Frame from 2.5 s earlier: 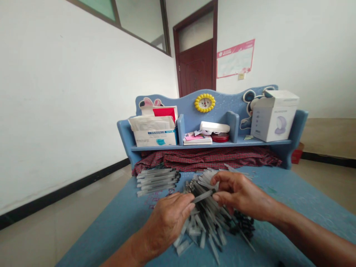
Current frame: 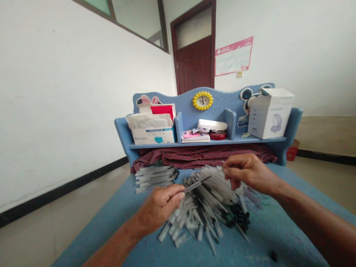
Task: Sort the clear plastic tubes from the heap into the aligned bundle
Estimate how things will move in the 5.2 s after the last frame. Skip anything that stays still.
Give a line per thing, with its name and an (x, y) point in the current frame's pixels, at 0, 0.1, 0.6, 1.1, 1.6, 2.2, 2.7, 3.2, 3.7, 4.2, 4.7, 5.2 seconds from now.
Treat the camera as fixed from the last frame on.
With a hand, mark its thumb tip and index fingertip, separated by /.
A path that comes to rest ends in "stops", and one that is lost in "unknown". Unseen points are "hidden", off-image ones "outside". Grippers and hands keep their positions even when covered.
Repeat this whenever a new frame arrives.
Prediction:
clear plastic pen tube: (189, 189) (183, 180) (182, 183) (184, 184) (196, 199) (193, 199) (208, 236) (267, 180) (226, 168) hidden hidden hidden
thin black ink refill: (208, 177) (216, 163) hidden hidden hidden hidden hidden hidden hidden hidden hidden hidden
left hand: (183, 195)/(186, 199) (175, 188)/(178, 193) (176, 188)/(178, 194) (178, 190)/(179, 195) (188, 204)/(191, 208) (182, 204)/(182, 210) (197, 241)/(181, 258) (166, 220)/(153, 238) (170, 209)/(163, 218) (155, 189)/(158, 191) (155, 193)/(157, 195) (187, 200)/(191, 200)
right hand: (224, 174)/(227, 180) (232, 161)/(234, 167) (223, 188)/(229, 198) (238, 207)/(242, 214) (217, 199)/(215, 196) (213, 201)/(221, 205) (224, 241)/(238, 245) (269, 182)/(281, 196) (228, 174)/(233, 178) (226, 170)/(231, 176) (221, 172)/(226, 181) (208, 185)/(221, 200)

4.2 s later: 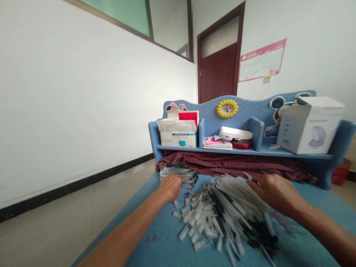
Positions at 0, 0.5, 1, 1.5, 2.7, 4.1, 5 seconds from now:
clear plastic pen tube: hidden hidden (220, 197) (223, 206) (221, 201) (220, 200) (210, 193)
left hand: (177, 186)/(179, 189) (177, 189)/(178, 192) (210, 202)/(213, 203) (213, 211)/(215, 213) (210, 206)/(214, 209) (208, 203)/(213, 206) (200, 197)/(204, 197)
right hand: (250, 180)/(255, 188) (245, 181)/(250, 191) (232, 191)/(245, 210) (233, 208)/(241, 216) (232, 198)/(244, 212) (229, 197)/(237, 205) (260, 205)/(258, 207)

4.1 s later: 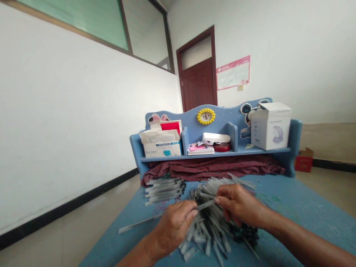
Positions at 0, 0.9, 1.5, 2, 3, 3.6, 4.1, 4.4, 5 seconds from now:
clear plastic pen tube: (205, 205) (196, 200) (202, 207) (209, 213) (193, 198) (204, 223) (205, 212) (206, 216) (234, 178)
left hand: (194, 211)/(199, 214) (187, 207)/(191, 206) (193, 212)/(197, 211) (198, 221)/(201, 220) (184, 203)/(187, 205) (199, 228)/(200, 237) (193, 217)/(192, 223) (185, 214)/(179, 225) (187, 206)/(183, 212)
right hand: (213, 201)/(220, 208) (240, 203)/(239, 205) (234, 203)/(236, 204) (224, 214)/(231, 223) (238, 189)/(241, 195) (211, 229)/(216, 234) (215, 218)/(223, 219) (229, 210)/(240, 215) (239, 185)/(243, 190)

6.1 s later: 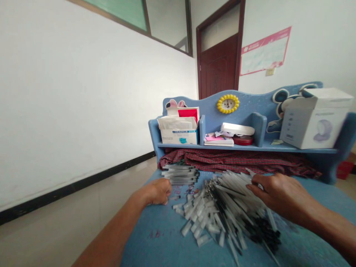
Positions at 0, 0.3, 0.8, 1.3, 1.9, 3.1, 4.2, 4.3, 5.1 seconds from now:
clear plastic pen tube: hidden hidden (236, 183) (233, 189) (233, 188) (233, 189) (221, 181) (210, 171) (214, 179)
left hand: (162, 201)/(163, 201) (177, 191)/(178, 195) (224, 188)/(227, 190) (223, 195)/(225, 198) (223, 195)/(225, 197) (223, 196)/(227, 196) (214, 185)/(218, 183) (203, 174)/(207, 173) (211, 168)/(211, 165)
right hand: (251, 185)/(258, 192) (243, 186)/(250, 195) (239, 180)/(249, 195) (236, 187)/(241, 189) (235, 191)/(236, 187) (238, 187)/(243, 194) (252, 176)/(257, 181) (260, 167)/(267, 173) (228, 208)/(231, 209)

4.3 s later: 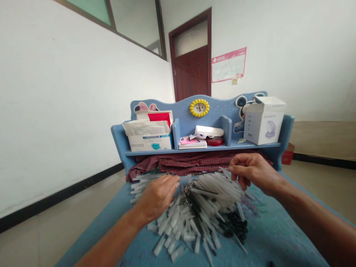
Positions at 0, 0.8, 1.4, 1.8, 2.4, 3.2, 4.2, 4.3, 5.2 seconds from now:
clear plastic pen tube: (184, 179) (184, 188) (192, 171) (178, 160) (220, 175) hidden hidden hidden hidden
clear plastic pen tube: hidden hidden hidden hidden hidden hidden (203, 185) (203, 185) (200, 194)
left hand: (176, 184)/(181, 181) (182, 177)/(182, 173) (191, 153)/(197, 157) (167, 132)/(169, 136) (174, 187)/(170, 196) (148, 200)/(153, 203) (194, 192)/(197, 194) (194, 190)/(198, 192) (191, 202)/(195, 212)
right hand: (228, 168)/(233, 173) (200, 216)/(204, 216) (192, 195)/(200, 214) (175, 171)/(183, 189) (221, 177)/(227, 185) (221, 177)/(228, 186) (207, 177)/(217, 191) (208, 177)/(218, 188) (206, 188)/(216, 195)

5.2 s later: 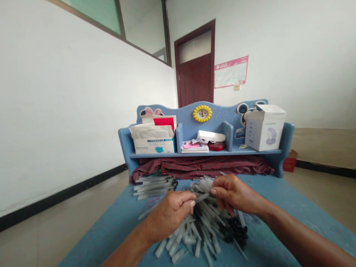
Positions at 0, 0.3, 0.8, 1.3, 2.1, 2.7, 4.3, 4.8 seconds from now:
clear plastic pen tube: (202, 197) (202, 196) (203, 197) (201, 194) (198, 189) (186, 191) (215, 262) (228, 182)
left hand: (193, 204)/(197, 215) (195, 202)/(196, 213) (193, 203)/(196, 214) (192, 202)/(195, 210) (190, 197)/(192, 204) (181, 196)/(183, 201) (207, 261)/outside (173, 215)/(169, 223)
right hand: (208, 192)/(218, 199) (208, 188)/(215, 197) (208, 195)/(212, 194) (213, 193)/(214, 190) (210, 182)/(215, 193) (220, 169)/(224, 176) (233, 261)/(246, 265) (232, 188)/(237, 196)

